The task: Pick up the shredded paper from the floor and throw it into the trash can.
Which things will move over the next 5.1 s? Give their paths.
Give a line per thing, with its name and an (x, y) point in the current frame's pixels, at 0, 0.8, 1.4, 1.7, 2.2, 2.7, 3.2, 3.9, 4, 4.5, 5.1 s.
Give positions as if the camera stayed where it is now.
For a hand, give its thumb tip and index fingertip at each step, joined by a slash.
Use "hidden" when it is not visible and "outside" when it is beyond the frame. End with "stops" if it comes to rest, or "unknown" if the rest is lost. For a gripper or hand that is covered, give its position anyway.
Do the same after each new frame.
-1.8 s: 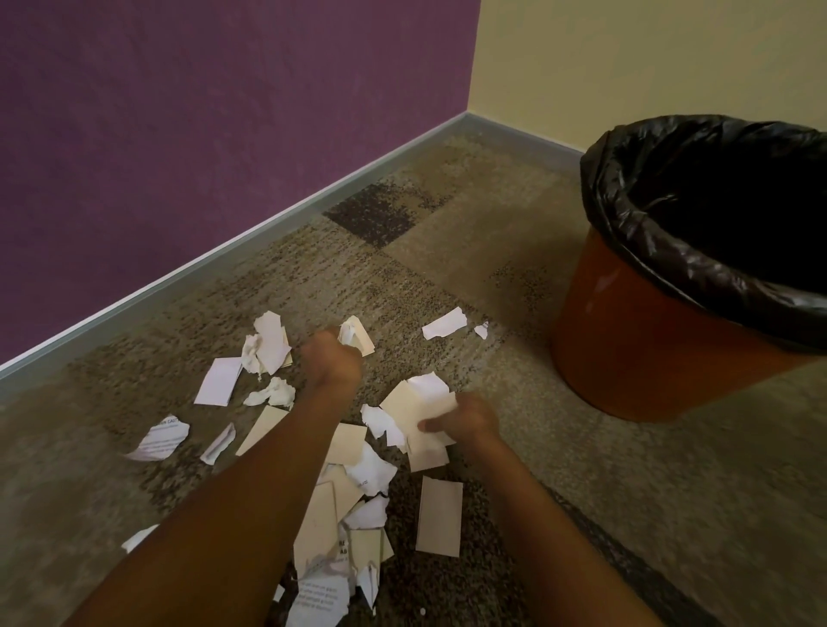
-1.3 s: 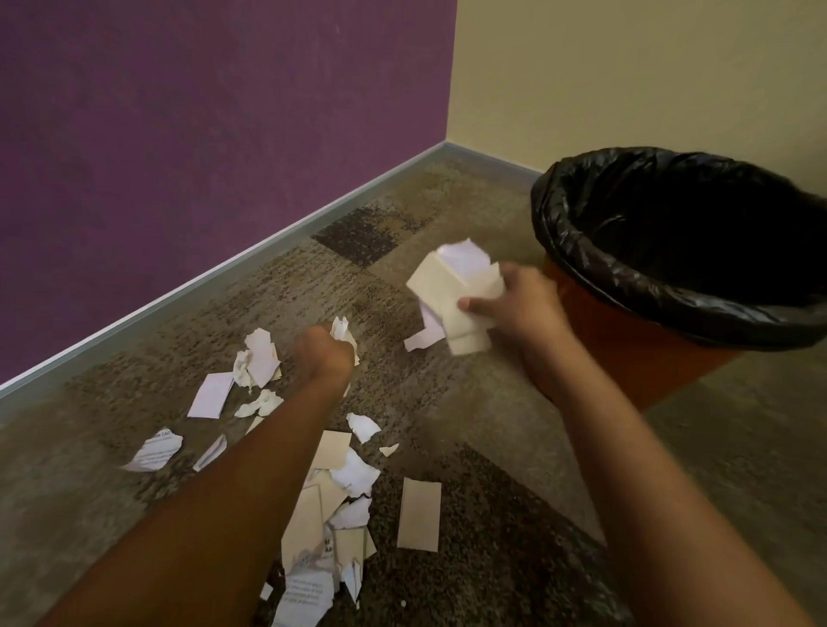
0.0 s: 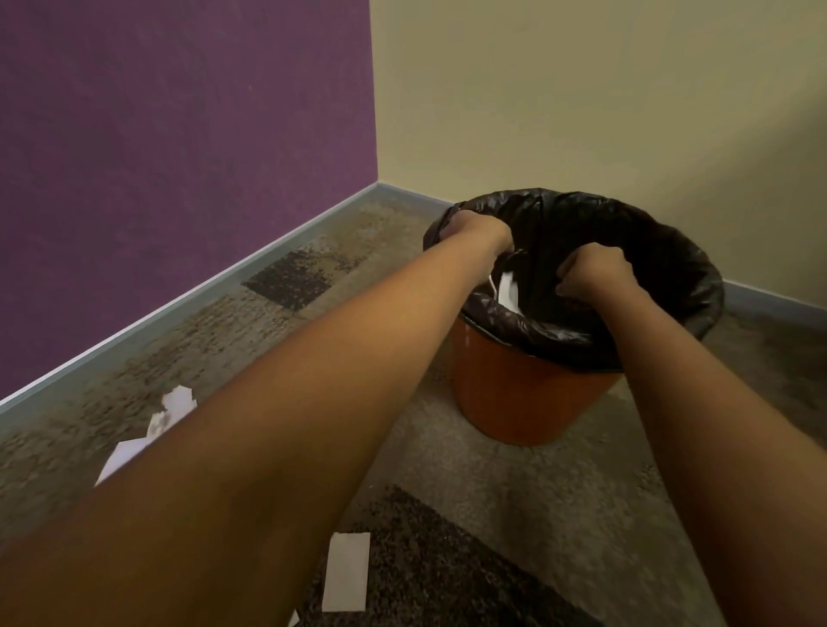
large bunch of torn paper: (252, 585) (252, 585) (245, 595) (220, 581) (252, 534) (260, 505) (262, 507) (269, 497) (271, 480) (307, 362) (520, 215)
bunch of white and cream paper scraps: hidden hidden (150, 610) (150, 610) (150, 610) (173, 528) (191, 490) (196, 504) (194, 499) (193, 471) (311, 326)
left hand: (508, 248)/(478, 241) (287, 309)/(300, 297) (155, 451)/(165, 439) (137, 485)/(137, 473) (104, 513)/(115, 501) (137, 499)/(110, 547) (210, 497)/(158, 495) (193, 489)/(149, 516) (191, 483)/(144, 513) (193, 442)/(157, 459) (308, 309)/(285, 317)
right hand: (566, 284)/(569, 271) (425, 273)/(420, 252) (258, 547)/(310, 517) (169, 590)/(198, 518) outside (261, 459)/(287, 441) (228, 524)/(268, 436) (254, 471)/(273, 452) (260, 455)/(275, 437) (300, 340)/(320, 319) (522, 200)/(542, 199)

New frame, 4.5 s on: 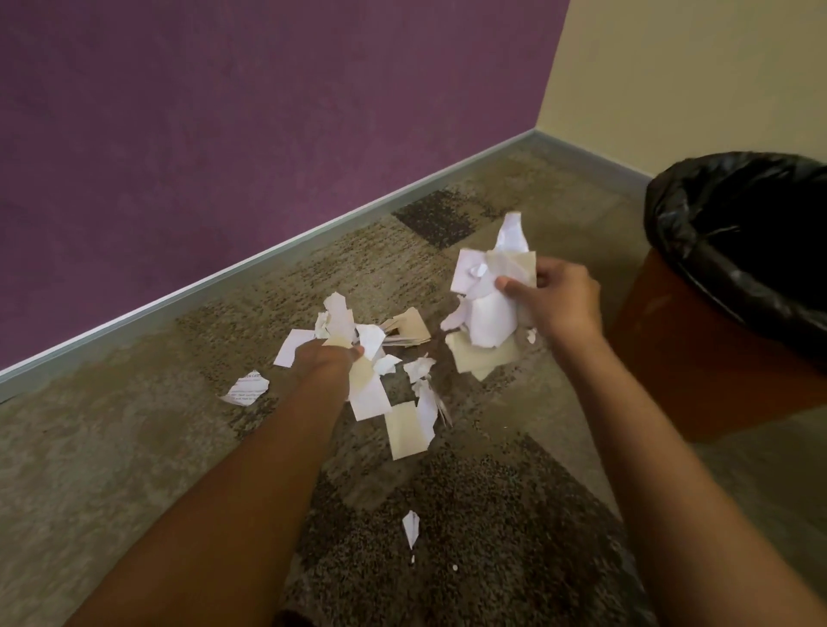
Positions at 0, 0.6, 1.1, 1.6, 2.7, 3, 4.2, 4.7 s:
large bunch of torn paper: (491, 297) outside outside (812, 256) hidden hidden hidden hidden
bunch of white and cream paper scraps: (364, 368) (518, 262) (732, 161) (749, 259) hidden hidden hidden hidden
bunch of cream cards and white scraps: (411, 424) (411, 424) (411, 424) (411, 424) (411, 424) (411, 424) (429, 367) (430, 367)
left hand: (365, 344)/(330, 351) (510, 246)/(475, 251) (709, 148)/(688, 150) (728, 206)/(683, 219) (333, 326)/(331, 331) (296, 371)/(258, 368) (384, 347)/(364, 313) (390, 343)/(379, 314)
right hand: (502, 274)/(517, 258) (813, 163)/outside (820, 234)/outside (820, 235)/outside (450, 379)/(467, 357) (385, 415)/(431, 391) (411, 364)/(430, 356) (422, 364)/(444, 337)

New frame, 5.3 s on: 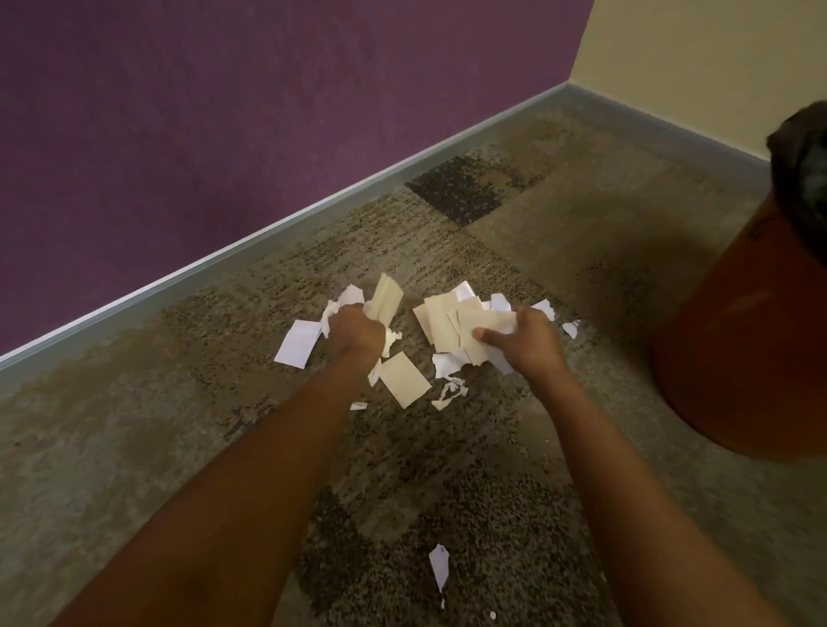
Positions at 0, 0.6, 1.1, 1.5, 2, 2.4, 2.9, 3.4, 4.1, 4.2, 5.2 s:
bunch of cream cards and white scraps: (465, 326) outside outside hidden hidden hidden hidden hidden hidden hidden hidden
cream card with crumpled white scraps: (384, 308) (493, 238) (793, 97) hidden hidden hidden hidden hidden hidden hidden hidden
cream card with white shreds: hidden (445, 352) (445, 352) (445, 352) (445, 352) (445, 352) (445, 352) (445, 352) (445, 352) (443, 357) (434, 321)
cream card with torn white pieces: (403, 380) (403, 380) (403, 380) (403, 380) (403, 380) (403, 380) (403, 380) (403, 380) (403, 380) (407, 380) (365, 324)
left hand: (367, 320)/(359, 309) (482, 261)/(469, 256) (743, 119)/(744, 86) unknown
right hand: (474, 326)/(499, 311) outside outside outside outside outside/(813, 201) (456, 626)/(414, 590) (465, 537)/(435, 515) (464, 351)/(462, 340) (435, 365)/(444, 346) (428, 331)/(434, 324)

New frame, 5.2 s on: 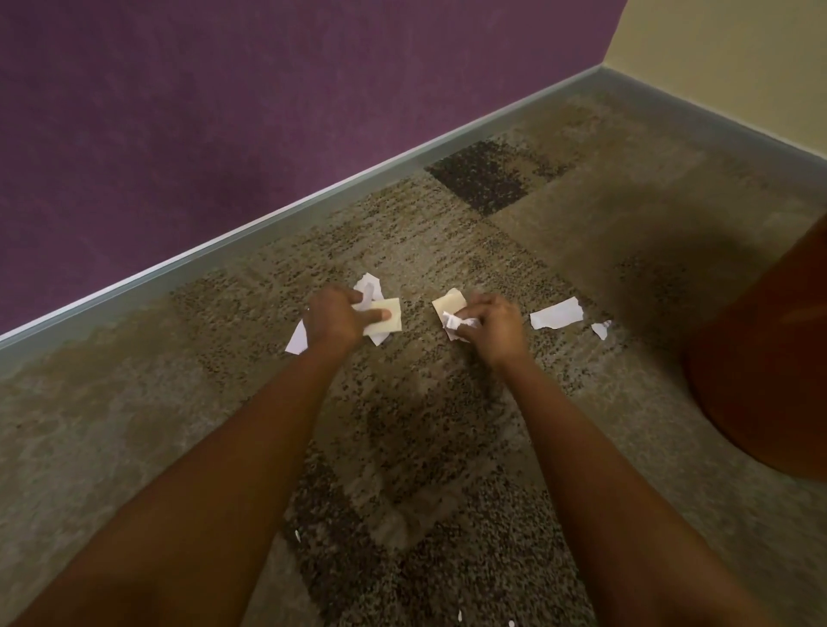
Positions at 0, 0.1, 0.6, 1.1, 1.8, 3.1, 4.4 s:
cream card with white shreds: (454, 315) (452, 313) (451, 313) (479, 295) outside hidden hidden
cream card with torn white pieces: (380, 315) (379, 308) (373, 312) (378, 317) (561, 181) hidden hidden
white rectangular paper piece: (297, 339) (297, 339) (297, 339) (297, 339) hidden hidden (338, 326)
left hand: (390, 311)/(362, 302) (391, 300)/(364, 292) (374, 306)/(348, 297) (388, 312)/(347, 300) (588, 163)/(584, 182) outside (339, 335)/(327, 318)
right hand: (449, 326)/(455, 318) (448, 325)/(453, 315) (443, 317)/(453, 307) (471, 298)/(483, 288) outside outside (601, 326)/(601, 317)

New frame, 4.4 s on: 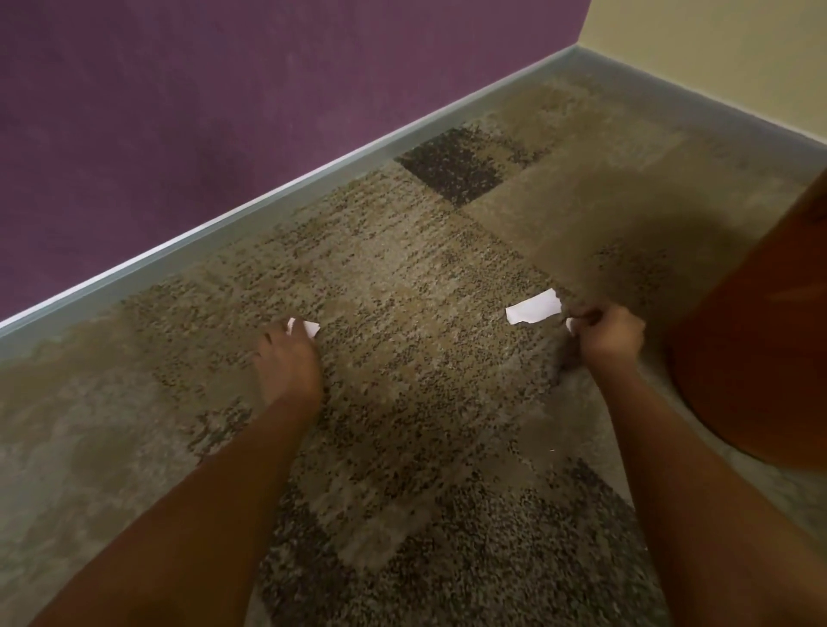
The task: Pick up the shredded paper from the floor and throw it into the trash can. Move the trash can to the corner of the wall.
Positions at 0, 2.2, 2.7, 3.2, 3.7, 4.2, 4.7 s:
torn white paper strip: (532, 308) outside hidden hidden hidden hidden hidden
right hand: (580, 319)/(580, 309) outside (678, 293)/(672, 280) outside/(481, 619) outside outside/(427, 611) (430, 625)/(432, 615)

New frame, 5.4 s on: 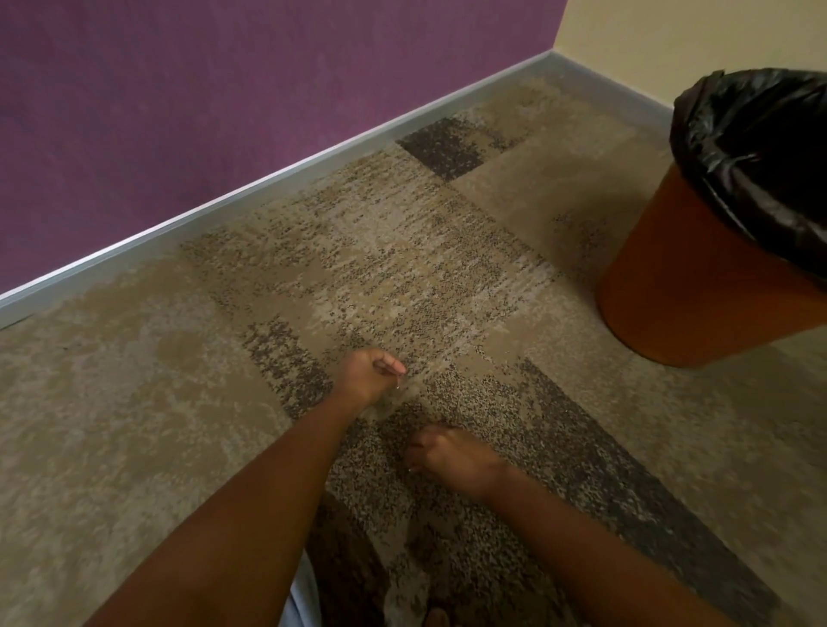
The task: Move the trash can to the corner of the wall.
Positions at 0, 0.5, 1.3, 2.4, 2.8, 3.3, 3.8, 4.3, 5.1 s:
orange trash can with black liner: (730, 220) (730, 220) (730, 220) (775, 236) (786, 238) outside outside outside outside
left hand: (396, 380)/(404, 376) (421, 356)/(421, 341) (814, 125)/outside (702, 143)/(696, 103) (700, 142)/(688, 111) (740, 59)/(731, 22) unknown
right hand: (422, 467)/(417, 462) (434, 395)/(427, 393) outside outside outside outside unknown

